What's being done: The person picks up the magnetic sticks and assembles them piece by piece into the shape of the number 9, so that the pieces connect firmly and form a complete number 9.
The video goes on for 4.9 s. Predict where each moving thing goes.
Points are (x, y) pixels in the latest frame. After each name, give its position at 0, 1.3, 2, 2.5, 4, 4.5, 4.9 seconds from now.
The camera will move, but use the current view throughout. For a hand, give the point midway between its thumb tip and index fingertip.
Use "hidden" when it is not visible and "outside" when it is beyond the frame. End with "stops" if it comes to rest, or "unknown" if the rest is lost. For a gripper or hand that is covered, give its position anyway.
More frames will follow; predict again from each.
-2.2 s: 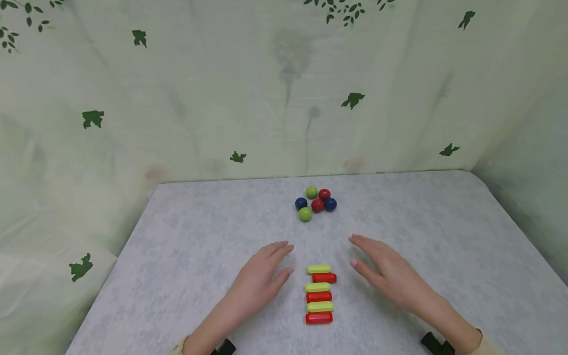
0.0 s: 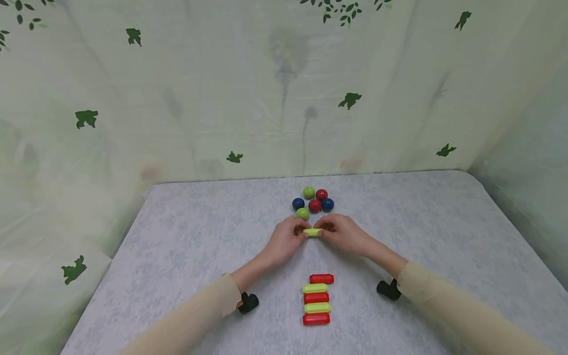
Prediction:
blue magnetic ball: (328, 205) (327, 204) (331, 219) (329, 226) (333, 221) stops
left hand: (300, 232) (301, 229) (301, 229) (300, 228) (292, 218) (292, 220) (287, 224)
right hand: (307, 232) (320, 201) (320, 219) (320, 227) (322, 221) stops

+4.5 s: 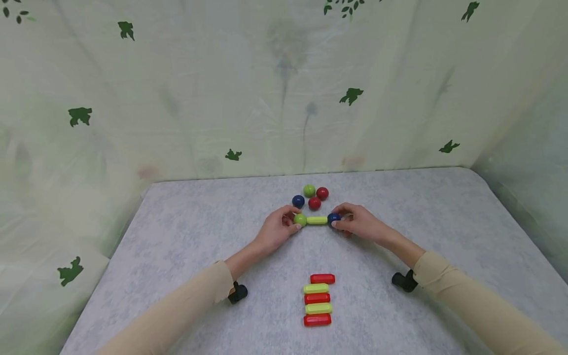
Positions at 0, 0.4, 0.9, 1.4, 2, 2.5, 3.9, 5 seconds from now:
red magnetic stick: (322, 279) (322, 279) (322, 279) (324, 278) (319, 272) (309, 252) (300, 236) (300, 236)
left hand: (293, 219) (287, 223) (310, 266) (318, 278) (314, 272) (302, 252) (289, 233) (285, 195)

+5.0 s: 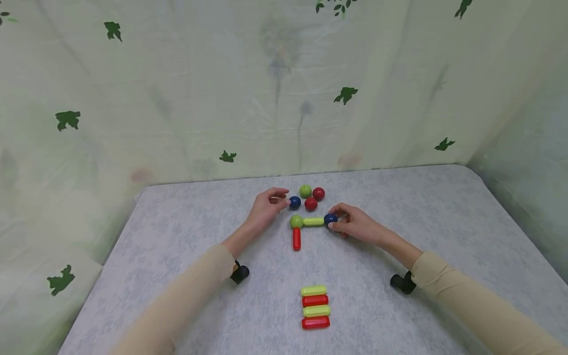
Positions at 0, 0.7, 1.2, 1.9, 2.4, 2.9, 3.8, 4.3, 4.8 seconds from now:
yellow magnetic stick: (313, 291) (313, 291) (313, 291) (313, 291) (313, 291) (313, 291) (313, 291) (312, 290) (315, 267)
blue magnetic ball: (294, 203) (285, 206) (283, 240) (294, 254) stops
left hand: (281, 197) (279, 204) (278, 239) (287, 254) stops
right hand: (321, 220) (321, 220) (321, 219) (317, 218) (291, 235) (282, 240) (299, 260) (302, 287) (307, 267)

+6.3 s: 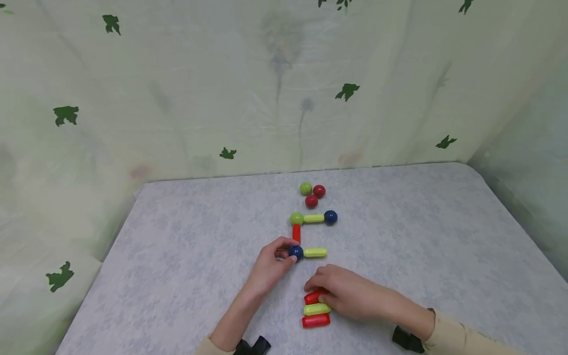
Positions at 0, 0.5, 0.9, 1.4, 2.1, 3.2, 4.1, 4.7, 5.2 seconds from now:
red magnetic stick: (315, 297) (335, 267) (339, 238) (335, 234) stops
red magnetic ball: (319, 191) (319, 191) (319, 191) (319, 191) (319, 191) (318, 191) (334, 196) (341, 236) (337, 253)
right hand: (303, 296) (323, 268) (329, 234) (329, 229) (333, 223) (311, 189) (323, 197) (329, 237) (324, 256)

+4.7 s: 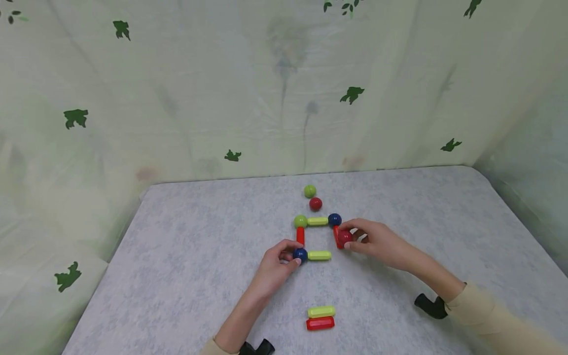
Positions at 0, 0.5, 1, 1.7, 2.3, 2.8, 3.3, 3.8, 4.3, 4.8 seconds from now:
red magnetic ball: (345, 239) (341, 256) stops
right hand: (333, 239) (329, 259) (328, 256) (314, 205) (304, 205) (304, 204) (305, 200) (329, 211) (329, 239) (330, 238)

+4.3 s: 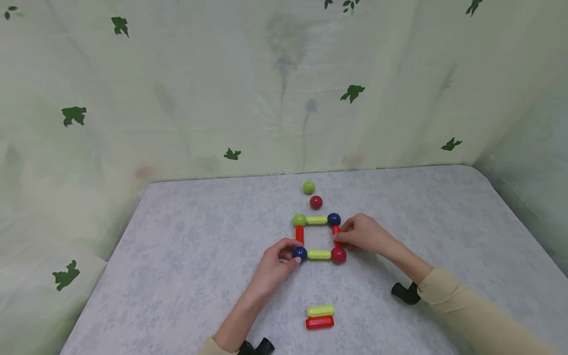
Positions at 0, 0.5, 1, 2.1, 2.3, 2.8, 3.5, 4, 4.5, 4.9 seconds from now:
yellow magnetic stick: (320, 311) (320, 311) (320, 311) (320, 310) (325, 303) (343, 276) stops
right hand: (329, 238) (329, 237) (332, 231) (309, 312) (311, 304) (333, 273) (341, 238) (318, 202) (306, 201) (309, 200)

